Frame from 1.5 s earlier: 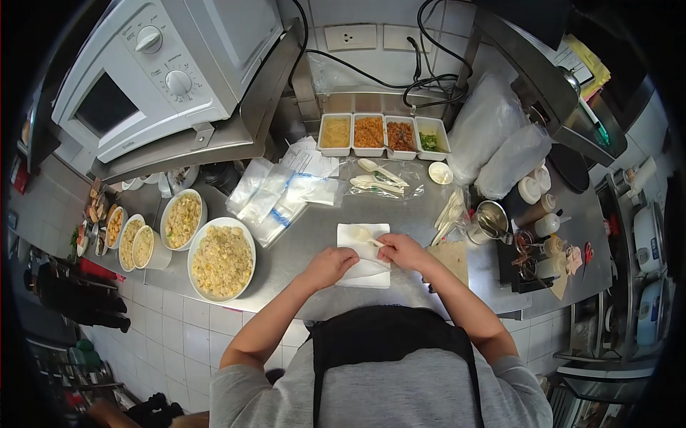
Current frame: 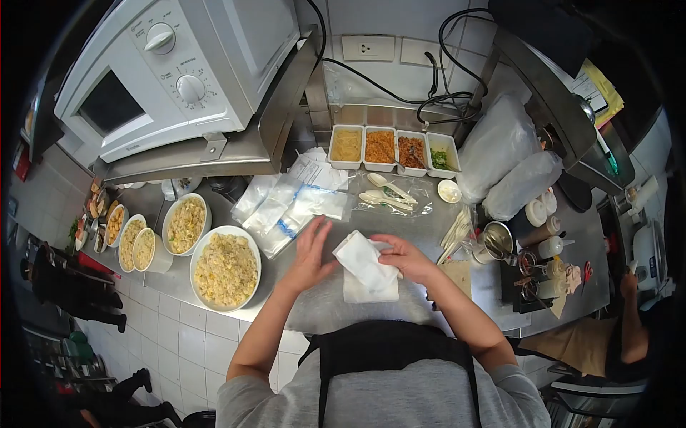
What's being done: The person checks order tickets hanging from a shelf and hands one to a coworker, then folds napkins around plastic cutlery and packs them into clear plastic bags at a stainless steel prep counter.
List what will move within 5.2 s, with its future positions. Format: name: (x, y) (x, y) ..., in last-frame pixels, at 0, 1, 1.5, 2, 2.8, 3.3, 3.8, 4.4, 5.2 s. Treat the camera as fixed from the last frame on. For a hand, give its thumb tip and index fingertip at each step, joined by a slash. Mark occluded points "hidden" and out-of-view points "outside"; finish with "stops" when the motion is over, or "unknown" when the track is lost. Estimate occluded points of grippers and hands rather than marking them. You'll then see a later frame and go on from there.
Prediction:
folded white napkin: (364, 261) (357, 261) (478, 280) (454, 282) (369, 256) (370, 260) (377, 255) (436, 268) (396, 263)
clear plastic zip bag: hidden hidden hidden hidden (291, 229) (301, 220) (348, 259) (405, 266) (343, 220)
left hand: (337, 256)/(336, 229) (364, 269)/(365, 265) (432, 295)/(441, 285) (382, 254)/(377, 235) (298, 240)/(293, 228) (306, 233)/(300, 225) (384, 296)/(382, 274) (347, 252)/(360, 254) (363, 253)/(352, 254)
right hand: (379, 262)/(369, 245) (376, 276)/(374, 270) (477, 296)/(473, 289) (459, 298)/(453, 289) (372, 270)/(364, 261) (372, 273)/(366, 263) (379, 260)/(374, 263) (436, 266)/(427, 261) (391, 272)/(390, 264)

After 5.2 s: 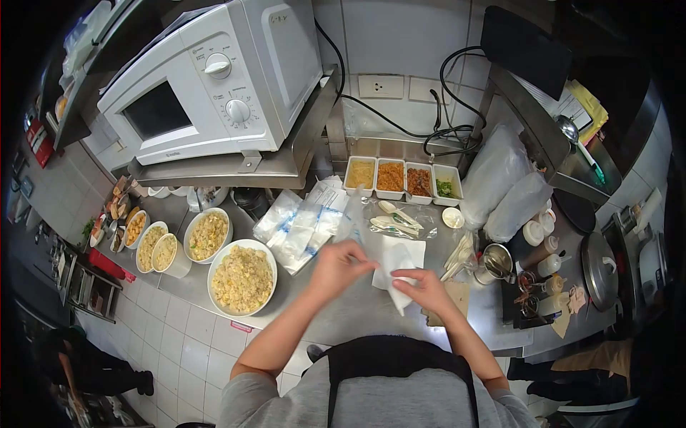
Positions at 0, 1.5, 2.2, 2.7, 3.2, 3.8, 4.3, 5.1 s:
folded white napkin: (400, 275) (370, 274) (352, 314) (355, 312) (324, 315) (317, 319) (328, 321) (328, 288)
clear plastic zip bag: (354, 233) (373, 259) (367, 305) (367, 300) (340, 305) (339, 301) (340, 303) (345, 290)
left hand: (371, 263)/(360, 263) (396, 307)/(410, 286) (333, 276)/(338, 280) (339, 290)/(342, 275) (344, 311)/(333, 286) (355, 300)/(341, 274) (335, 296)/(329, 281) (312, 326)/(313, 321)
right hand: (395, 282)/(395, 276) (379, 284)/(370, 267) (369, 323)/(359, 307) (371, 320)/(359, 311) (409, 297)/(414, 270) (343, 312)/(347, 278) (351, 294)/(347, 268) (378, 318)/(378, 316)

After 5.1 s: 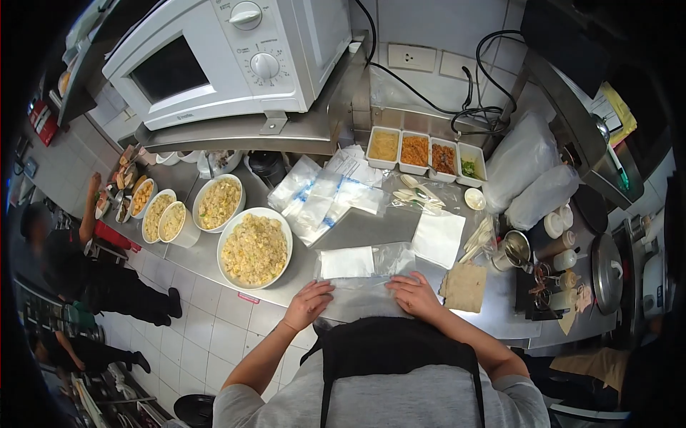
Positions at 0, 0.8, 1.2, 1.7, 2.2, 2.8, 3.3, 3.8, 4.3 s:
folded white napkin: (346, 262) (350, 270) (332, 272) (330, 274) (366, 290) (382, 286) (383, 281) (386, 279) (395, 278)
clear plastic zip bag: (364, 265) (361, 269) (357, 268) (356, 264) (376, 258) (379, 254) (382, 259) (386, 279) (395, 278)
left hand: (327, 302)/(329, 297) (320, 263)/(321, 260) (368, 271)/(365, 247) (349, 271)/(342, 253) (359, 267)/(357, 267) (357, 207)/(365, 198) (373, 245)/(379, 248) (368, 252)/(376, 251) (376, 264)/(389, 258)
right hand: (396, 296)/(396, 295) (401, 255)/(406, 255) (387, 264)/(391, 249) (380, 259)/(390, 233) (378, 273)/(369, 264) (383, 277)/(372, 270) (398, 251)/(398, 240) (400, 250)/(394, 249) (403, 264)/(398, 255)

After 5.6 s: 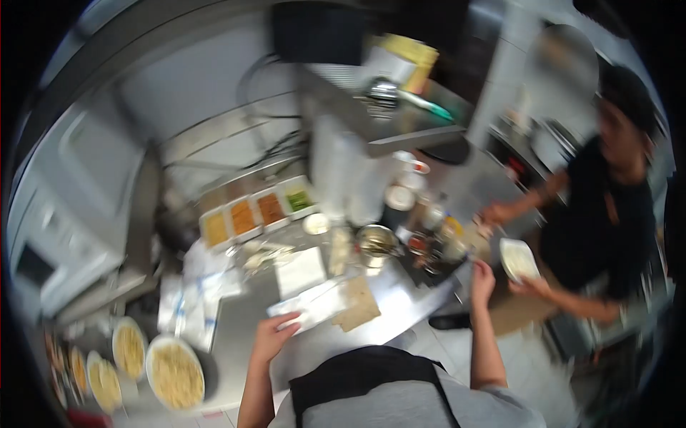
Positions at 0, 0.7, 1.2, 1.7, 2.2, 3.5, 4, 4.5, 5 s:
folded white napkin: (298, 311) (306, 317) (309, 306) (279, 309) (241, 314) (255, 343) (261, 347) (266, 347) (244, 346)
clear plastic zip bag: (309, 307) (312, 310) (314, 300) (287, 300) (246, 303) (258, 343) (265, 348) (270, 348) (247, 342)
left hand: (298, 326)/(299, 315) (305, 335)/(302, 322) (306, 324)/(303, 310) (281, 327)/(276, 314) (251, 328)/(244, 317) (262, 346)/(249, 333) (260, 342)/(257, 341) (258, 343)/(256, 344) (230, 340)/(229, 340)
right hand: (475, 266)/(475, 262) (423, 231)/(423, 229) (419, 237)/(421, 233) (451, 263)/(453, 256) (299, 329)/(287, 309) (271, 332)/(271, 329) (268, 331)/(273, 324) (270, 333)/(265, 331) (305, 324)/(303, 322)

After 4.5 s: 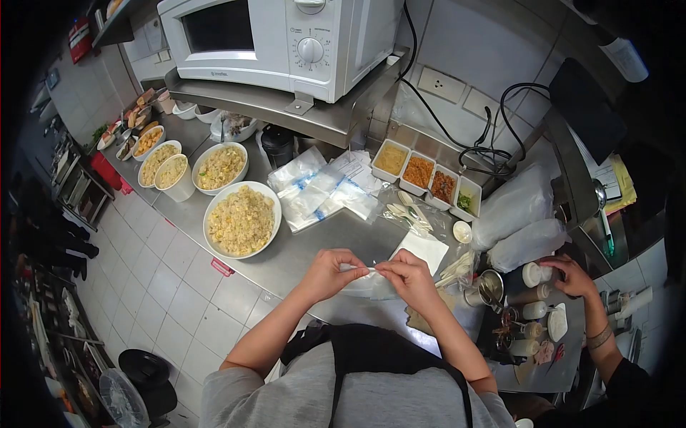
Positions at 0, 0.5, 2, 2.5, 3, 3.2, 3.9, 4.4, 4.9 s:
folded white napkin: (368, 280) (337, 260) hidden hidden hidden hidden hidden hidden hidden
stack of white napkins: (421, 253) (421, 253) (421, 253) (421, 253) (416, 251) (409, 249) (402, 252) stops
clear plastic zip bag: (370, 284) (342, 260) (300, 176) hidden hidden hidden hidden hidden hidden
clear bag of plastic spoons: (411, 215) (411, 215) (407, 209) (400, 217) (393, 212) stops
bagged napkin and cutlery packet: (356, 199) (356, 199) hidden hidden (326, 189) (337, 187) (333, 200) stops
left hand: (366, 272)/(361, 270) (331, 245)/(329, 244) (333, 171)/(328, 162) (334, 208)/(333, 187) (332, 202)/(331, 194) (348, 198)/(348, 193) (375, 222)/(379, 198) (372, 218)/(376, 194) (371, 218)/(374, 192)
right hand: (384, 274)/(382, 269) (399, 291)/(398, 289) (432, 234)/(435, 230) (429, 237)/(429, 225) (400, 256)/(424, 232) (390, 262)/(410, 240) (418, 221)/(416, 212) (409, 219)/(410, 215) (434, 218)/(434, 221)

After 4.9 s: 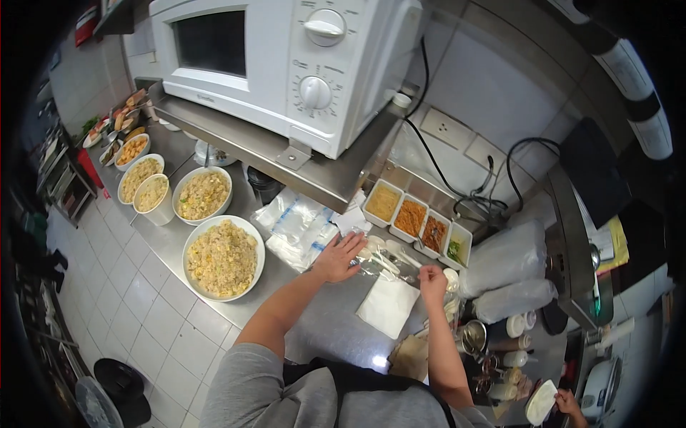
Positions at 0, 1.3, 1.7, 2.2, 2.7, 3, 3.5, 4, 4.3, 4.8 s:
cream plastic spoon: (404, 255) (365, 325) (373, 330) (375, 330) (404, 351) (409, 341) (371, 305) (370, 306) (381, 305) (385, 308)
cream plastic fork: hidden hidden (420, 353) (377, 335) (404, 354) (407, 339) (374, 305) (373, 306) (383, 305) (387, 308)
left hand: (358, 266)/(363, 239) (366, 304)/(372, 309) (369, 301)/(382, 310) (373, 301)/(378, 305) (393, 341)/(399, 327) (362, 337)/(373, 327) (363, 334)/(363, 330) (367, 326)/(366, 323) (368, 320)/(366, 317) (358, 335)/(363, 330)
right hand: (423, 269)/(423, 271) (455, 345)/(458, 331) (436, 349)/(434, 331) (376, 348)/(383, 330) (397, 361)/(398, 358) (408, 357)/(409, 348) (375, 321)/(374, 314) (375, 322)/(374, 313) (382, 326)/(380, 320) (383, 320)/(388, 318)

